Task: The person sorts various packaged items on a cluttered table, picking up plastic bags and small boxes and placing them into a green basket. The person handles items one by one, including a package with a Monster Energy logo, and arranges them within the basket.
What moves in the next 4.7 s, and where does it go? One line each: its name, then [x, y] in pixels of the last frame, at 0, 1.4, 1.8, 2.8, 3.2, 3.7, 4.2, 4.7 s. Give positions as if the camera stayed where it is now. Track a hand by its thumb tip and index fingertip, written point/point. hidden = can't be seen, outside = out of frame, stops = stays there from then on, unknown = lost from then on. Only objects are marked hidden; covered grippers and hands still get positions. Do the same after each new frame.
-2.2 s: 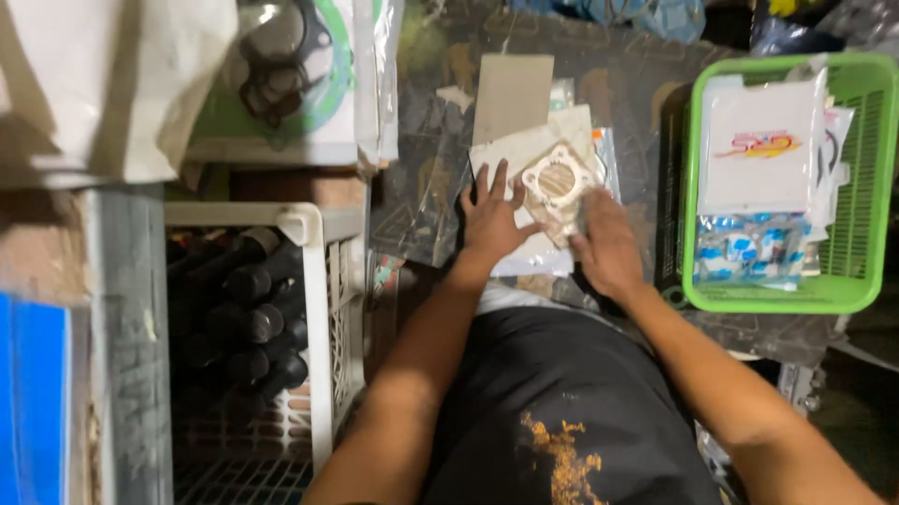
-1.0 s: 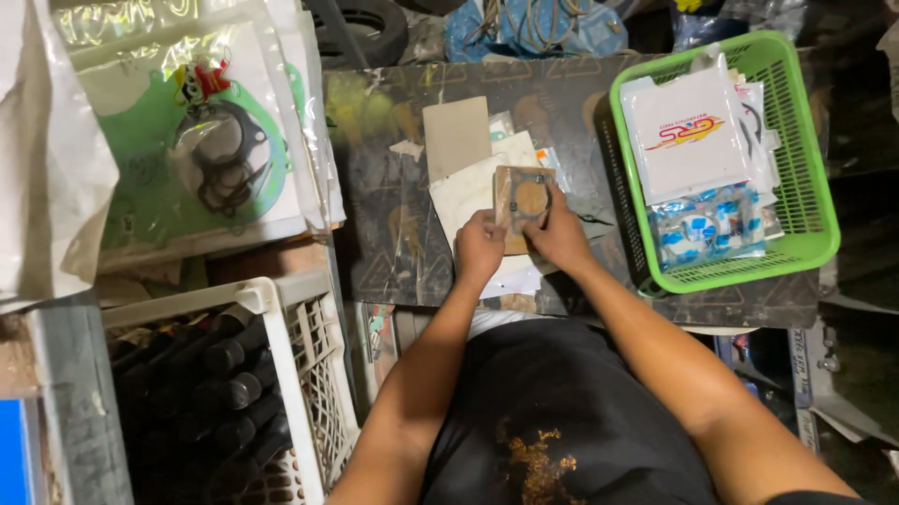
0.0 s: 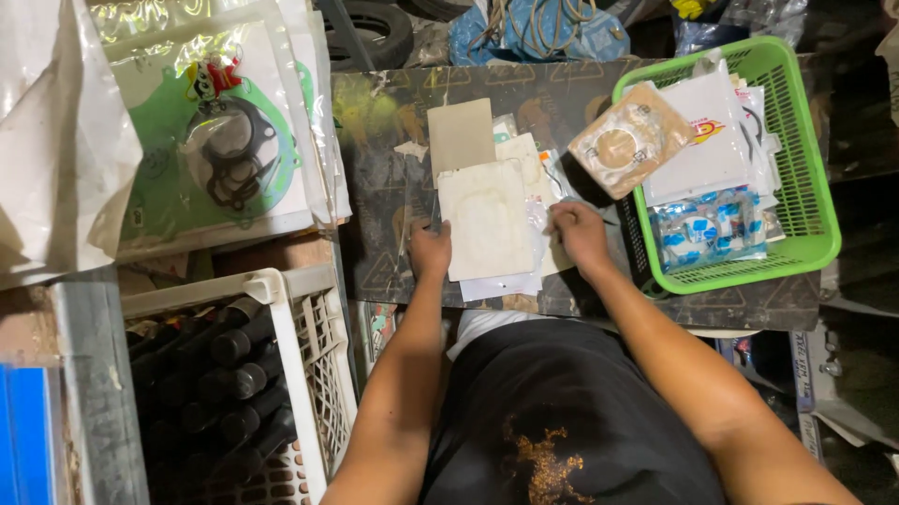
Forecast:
brown cardboard gasket pack: [629, 140] [517, 176] [659, 121] [583, 149] [595, 187] [618, 185] [664, 161] [675, 146]
Monster gasket pack with cream back: [486, 220] [483, 230] [493, 213] [521, 204] [548, 217] [571, 229] [625, 198] [541, 205]
left hand: [447, 222]/[429, 224] [453, 213]/[449, 216] [458, 220]/[455, 224] [496, 235]/[480, 207] [508, 228]/[505, 212] [517, 241]/[518, 228] [574, 209]/[568, 193] [492, 225]/[484, 211]
right hand: [556, 214]/[550, 210] [554, 196]/[552, 212] [582, 192]/[568, 185] [569, 203]/[554, 213] [633, 241]/[622, 247] [675, 214]/[665, 225] [718, 197]/[702, 215] [596, 243]/[591, 247]

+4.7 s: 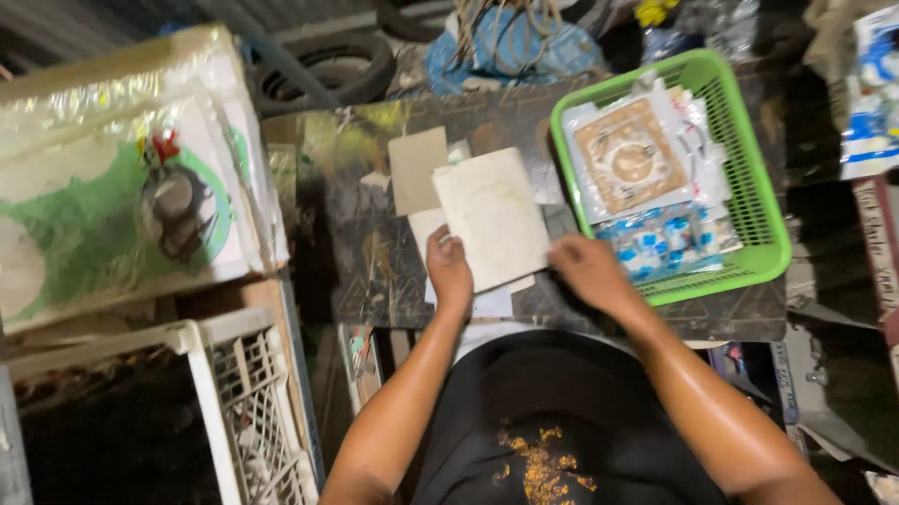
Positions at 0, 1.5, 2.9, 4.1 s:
Monster gasket pack with cream back: [493, 219] [476, 225] stops
grey-green wiping cloth: hidden [456, 249] [430, 229] [469, 264]
left hand: [455, 239]/[448, 226] [452, 276]/[450, 271] [478, 292]/[477, 269] [481, 296]/[448, 246]
right hand: [554, 253]/[551, 257] [469, 286]/[464, 244] [446, 241]/[433, 219] [494, 305]/[474, 274]

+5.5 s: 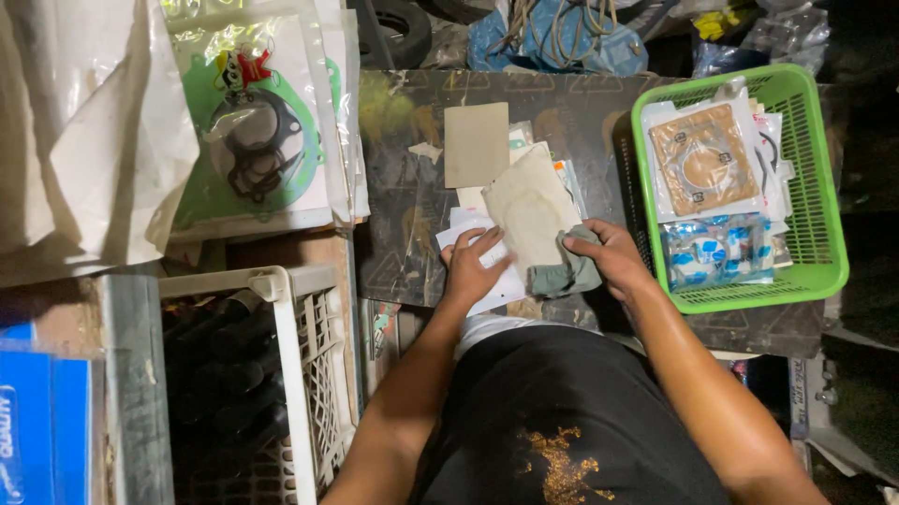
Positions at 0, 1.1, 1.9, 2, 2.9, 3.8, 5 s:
Monster gasket pack with cream back: [535, 213] [519, 214] [516, 215] [515, 216] [549, 243] [559, 242] [557, 219]
grey-green wiping cloth: [565, 267] [529, 250] [527, 225] [526, 226] [520, 223] [538, 196] [514, 220]
left hand: [517, 259]/[504, 231] [510, 261]/[492, 213] [513, 260]/[495, 213] [514, 260]/[495, 212] [524, 280]/[506, 222] [532, 280]/[506, 233] [529, 269]/[504, 237]
right hand: [567, 243]/[571, 231] [532, 268]/[526, 229] [528, 248]/[517, 214] [528, 246]/[517, 215] [514, 254]/[509, 220] [552, 212]/[546, 193] [530, 270]/[525, 241]

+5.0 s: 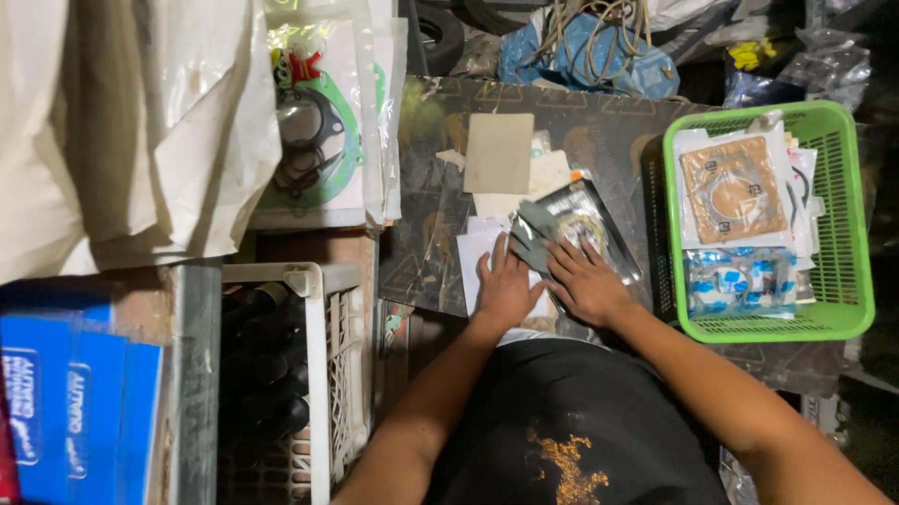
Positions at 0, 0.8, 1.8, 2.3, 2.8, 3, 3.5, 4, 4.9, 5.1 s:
Monster gasket pack with cream back: [579, 238] [556, 216] [556, 215] [547, 206] [564, 206] [555, 204] [553, 209] [558, 218] [735, 227] [730, 238]
grey-green wiping cloth: [535, 236] [591, 230] [527, 174] [585, 201] [495, 196] [514, 227] [560, 227] [565, 265] stops
left hand: [547, 286]/[524, 252] [542, 282]/[517, 236] [538, 285]/[540, 249] [537, 284]/[541, 247] [538, 286]/[535, 255] [534, 283]/[533, 259] [539, 284]/[540, 249] [530, 270]/[529, 260] [678, 262]/[667, 251] [674, 273]/[661, 270]
right hand: [548, 287]/[544, 257] [592, 265]/[614, 230] [531, 203]/[546, 178] [574, 242]/[602, 210] [495, 233]/[505, 206] [538, 261]/[536, 246] [580, 238]/[612, 190] [603, 237]/[600, 243] [746, 266]/[749, 256] [757, 269]/[779, 251]

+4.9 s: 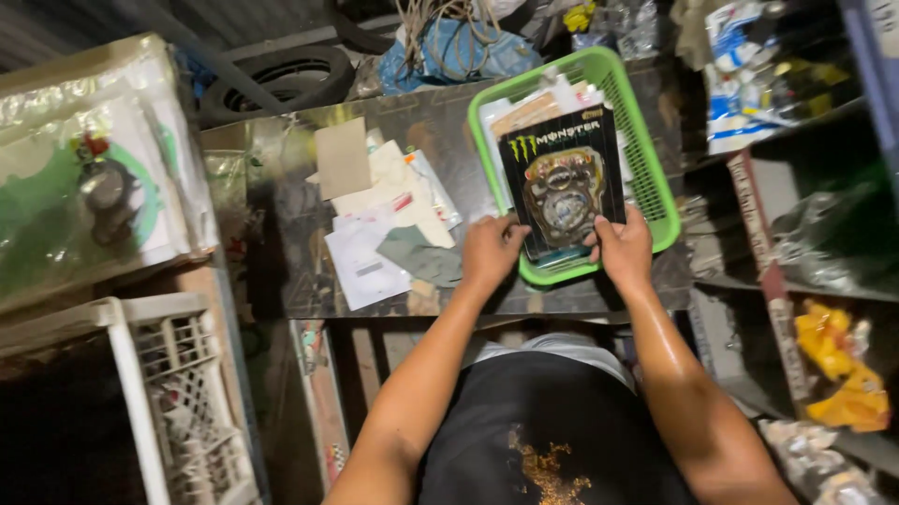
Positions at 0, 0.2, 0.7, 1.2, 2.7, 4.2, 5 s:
Monster gasket pack with cream back: [565, 185] [573, 196] [593, 195] stops
grey-green wiping cloth: [421, 257] [421, 257] [421, 257] [409, 260] [457, 197] [394, 138] [424, 176]
white plastic packet with barcode: [368, 258] [368, 258] [368, 258] [372, 260] [449, 237] [482, 264] [482, 264]
plain tan cardboard pack: [343, 157] [343, 157] [343, 157] [343, 157] [343, 157] [330, 117] [357, 109]
small green gasket packet: hidden hidden hidden hidden hidden [385, 177] [400, 205]
left hand: [525, 230]/[518, 222] [539, 240]/[532, 240] [520, 236]/[520, 236] [368, 277]/[341, 271] [411, 229]/[388, 221] [361, 155]/[362, 164] [368, 154]/[364, 152]
right hand: [601, 218]/[609, 208] [613, 218]/[640, 196] [550, 237]/[541, 229] [448, 285]/[431, 265] [467, 235]/[469, 218] [384, 131]/[391, 113] [421, 161]/[428, 149]

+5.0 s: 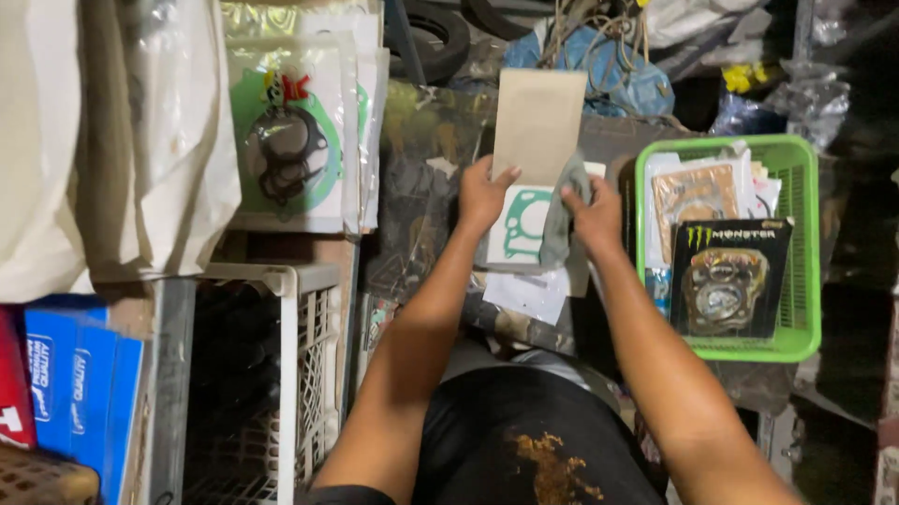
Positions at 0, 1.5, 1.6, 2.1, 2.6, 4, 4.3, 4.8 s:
grey-green wiping cloth: [565, 208] [615, 235] [628, 232] [565, 235] [586, 243] [566, 219] [578, 216] [564, 229]
white plastic packet with barcode: [530, 290] [573, 247] [572, 251] [534, 239] stops
plain tan cardboard pack: [538, 126] [470, 191] [481, 182] [541, 166] stops
small green gasket packet: [524, 224] [478, 271] [485, 265] [499, 184] stops
left hand: [520, 169]/[512, 164] [462, 222]/[443, 213] [471, 214]/[461, 206] [496, 242]/[491, 231] [514, 306]/[530, 279] [516, 331]/[534, 296] [518, 326]/[527, 294] [506, 318]/[527, 291]
right hand: [563, 190]/[573, 180] [604, 255]/[611, 252] [615, 254]/[619, 249] [571, 263]/[576, 236] [580, 263]/[629, 230] [548, 273]/[555, 239] [568, 262]/[569, 234] [549, 282]/[553, 252]

